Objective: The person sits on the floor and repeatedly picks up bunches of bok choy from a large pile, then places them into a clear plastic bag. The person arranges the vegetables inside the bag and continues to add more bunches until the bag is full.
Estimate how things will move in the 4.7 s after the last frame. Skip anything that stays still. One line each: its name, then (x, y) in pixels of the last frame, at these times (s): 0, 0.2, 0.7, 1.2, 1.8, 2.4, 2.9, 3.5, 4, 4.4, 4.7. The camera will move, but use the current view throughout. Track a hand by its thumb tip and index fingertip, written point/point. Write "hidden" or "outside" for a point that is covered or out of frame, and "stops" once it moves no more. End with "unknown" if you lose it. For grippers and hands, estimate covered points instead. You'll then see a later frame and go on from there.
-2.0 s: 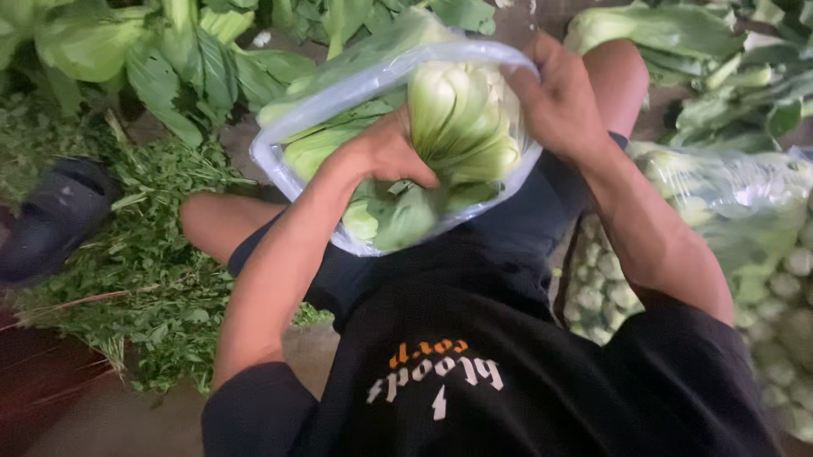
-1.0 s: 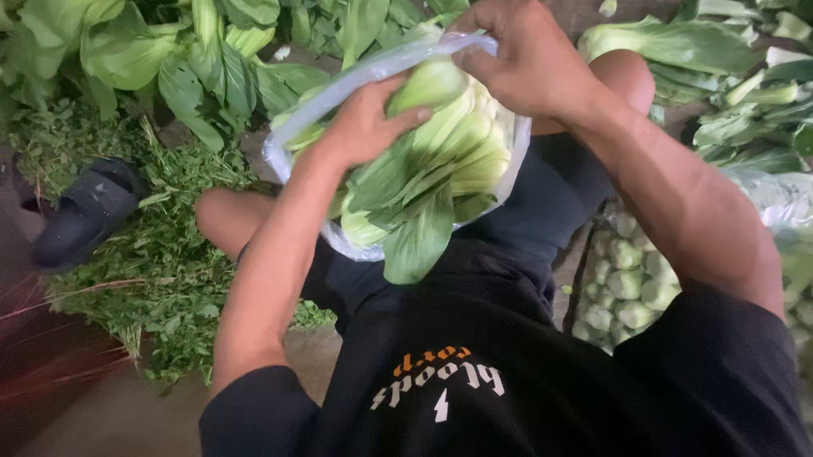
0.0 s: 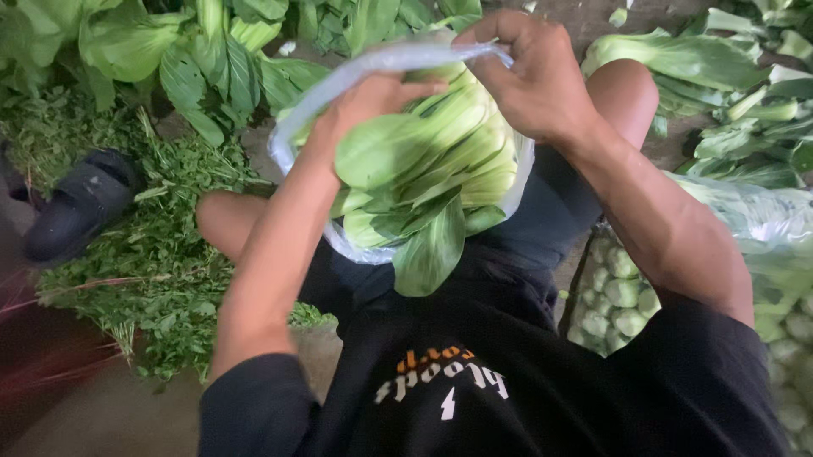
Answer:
clear plastic bag of bok choy: (400, 142) (399, 139) (382, 138) (389, 136) (396, 142) (434, 116) (428, 94) (430, 85) (430, 88) (446, 118) (446, 118)
bunch of bok choy: (429, 159) (440, 155) (424, 154) (420, 139) (420, 141) (427, 109) (382, 95) (382, 95) (382, 95) hidden hidden
left hand: (442, 93)/(437, 56) (462, 142)/(434, 129) (457, 127)/(444, 98) (503, 148)/(504, 110) (500, 196)/(493, 164) (498, 177)/(479, 62) (325, 185)/(321, 183) (333, 202)/(322, 195) (329, 201)/(324, 196) (225, 142)/(220, 109) (215, 86)/(219, 76)
right hand: (478, 54)/(466, 45) (488, 66)/(486, 40) (469, 121)/(475, 114) (497, 98)/(505, 101) (518, 168)/(519, 169) (536, 133)/(537, 128) (409, 197)/(373, 179) (385, 200)/(339, 178) (379, 204)/(356, 196) (186, 23)/(193, 10) outside

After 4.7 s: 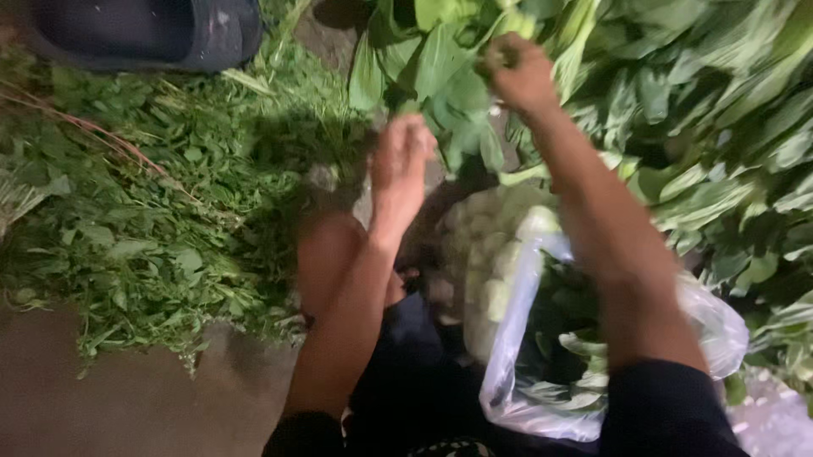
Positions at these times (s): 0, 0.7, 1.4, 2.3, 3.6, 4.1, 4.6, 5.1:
clear plastic bag of bok choy: (559, 317) (559, 317) (559, 317) (559, 317) (559, 317) (559, 317) (559, 317) (582, 289)
bunch of bok choy: (489, 57) (372, 167) (408, 171) (456, 150) (558, 269) (626, 391) (673, 389) (538, 304)
left hand: (429, 131)/(425, 115) (398, 161)/(375, 133) (425, 197)/(396, 144) (433, 181)/(422, 134) (489, 239)/(485, 187) (567, 357)/(564, 307) outside/(650, 390) (493, 280)/(490, 268)
right hand: (480, 54)/(487, 45) (504, 145)/(515, 93) (497, 90)/(498, 71) (516, 144)/(523, 74) (744, 328)/outside outside/(812, 383) (613, 426)/(677, 372) (568, 374)/(579, 303)

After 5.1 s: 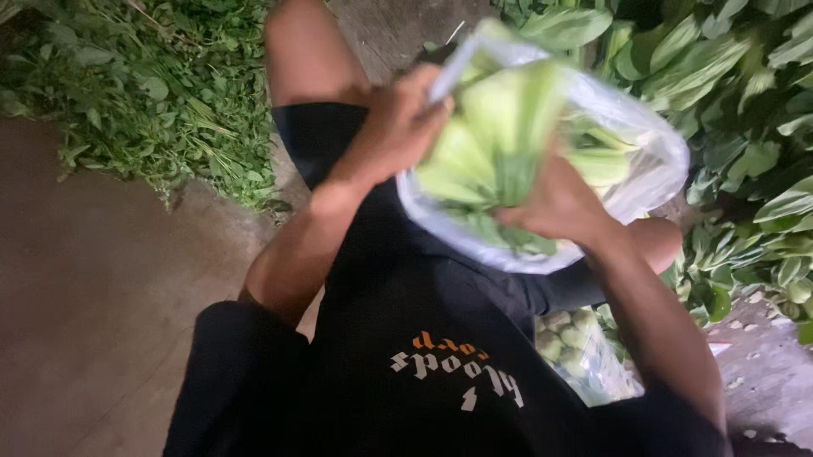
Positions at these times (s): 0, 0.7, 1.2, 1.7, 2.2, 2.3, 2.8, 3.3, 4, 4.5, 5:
clear plastic bag of bok choy: (553, 152) (520, 156) (538, 154) (537, 150) (534, 147) (536, 147) (542, 142) (534, 154) (529, 155) (484, 161) (499, 175)
bunch of bok choy: (495, 146) (508, 142) (510, 164) (507, 161) (525, 123) (529, 123) (535, 123) (514, 146) (508, 164) (524, 165) (491, 173)
left hand: (442, 103)/(443, 96) (497, 42)/(496, 47) (532, 17)/(527, 13) (532, 32)/outside (424, 170)/(422, 138) (427, 169)/(425, 135) (472, 122)/(454, 74) (487, 37)/(494, 24) (493, 53)/(504, 35) (443, 238)/(509, 147) (426, 230)/(497, 140)
right hand: (518, 216)/(538, 147) (529, 92)/(569, 39) (539, 77)/(546, 61) (493, 103)/(514, 52) (452, 218)/(451, 179) (452, 213)/(459, 173) (474, 172)/(486, 125) (483, 130)/(488, 58) (497, 76)/(502, 68) (602, 191)/(641, 168) (620, 258)/(631, 262)

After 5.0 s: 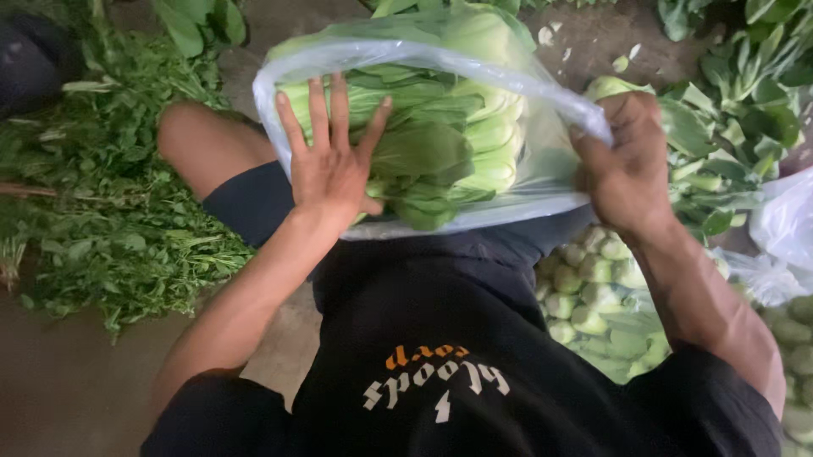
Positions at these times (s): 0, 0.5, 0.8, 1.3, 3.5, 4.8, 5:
clear plastic bag of bok choy: (432, 127) (446, 108) (463, 92) (466, 90) (532, 95) stops
bunch of bok choy: (381, 140) (364, 122) (391, 114) (380, 108) hidden hidden hidden
bunch of bok choy: hidden hidden hidden hidden (112, 60) (199, 109) (167, 72)
left hand: (382, 218)/(388, 102) (300, 98)/(243, 68) (264, 85)/(265, 70) (303, 175)/(300, 165) (107, 43)/(55, 19) (181, 106)/(152, 73) (176, 86)/(141, 48)
right hand: (571, 140)/(588, 137) (455, 124)/(459, 58) (301, 162)/(284, 81) (366, 198)/(325, 176) outside outside outside

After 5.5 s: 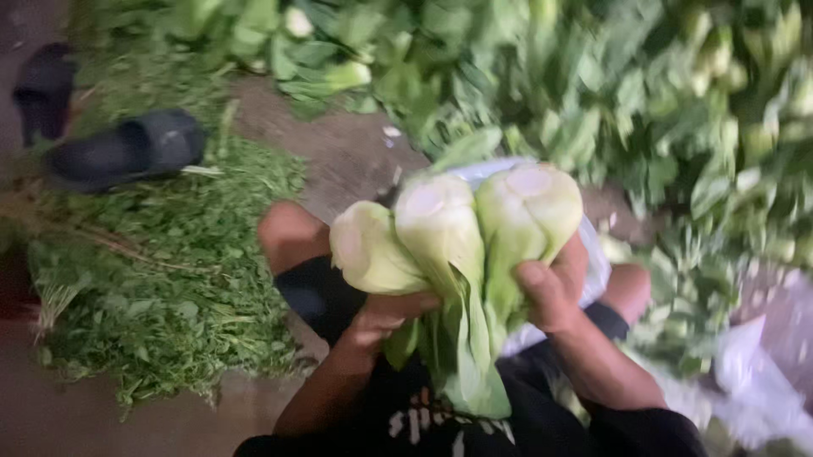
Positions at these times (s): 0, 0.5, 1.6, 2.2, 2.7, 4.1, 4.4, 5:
clear plastic bag of bok choy: (540, 260) (540, 260) (446, 260) (453, 263) (457, 261) (471, 262) (451, 262) (458, 254)
bunch of bok choy: (457, 260) (441, 297) (508, 284) (486, 284) (484, 266) (467, 256) (455, 249) (485, 241)
left hand: (436, 295)/(435, 252) (414, 345)/(401, 291) (536, 291)/(542, 223) (552, 256)/(536, 223) (554, 290)/(546, 248) (486, 346)/(507, 301) (490, 338)/(502, 279) (377, 215)/(373, 204)
right hand: (526, 266)/(535, 188) (540, 338)/(555, 266) (587, 242)/(583, 241) (590, 238)/(589, 244) (592, 247)/(593, 249) (527, 361)/(528, 354) (550, 355)/(550, 349) (443, 259)/(453, 212)

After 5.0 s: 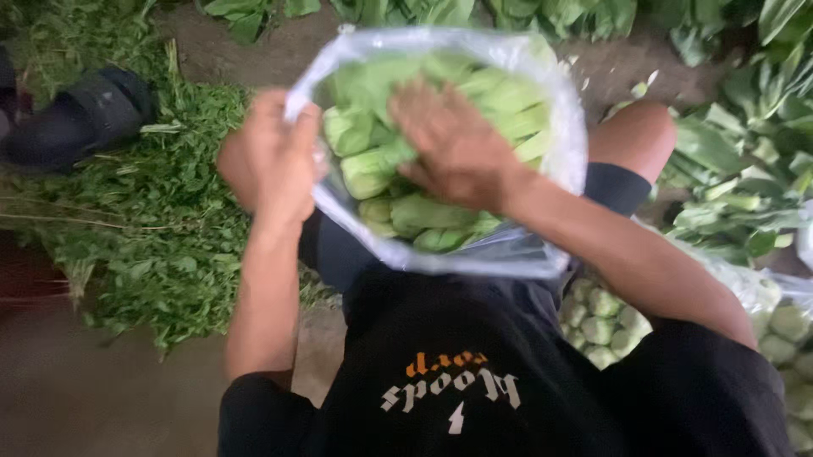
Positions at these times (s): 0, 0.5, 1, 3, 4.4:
clear plastic bag of bok choy: (442, 152) (448, 133) (443, 134) (444, 91) (444, 91)
bunch of bok choy: hidden hidden hidden outside (257, 44)
left hand: (318, 123)/(310, 110) (343, 71)/(322, 47) (342, 201)/(312, 164) outside (291, 8)/(249, 50)
right hand: (403, 160)/(402, 96) (404, 152)/(405, 79) (400, 207)/(381, 104) outside outside

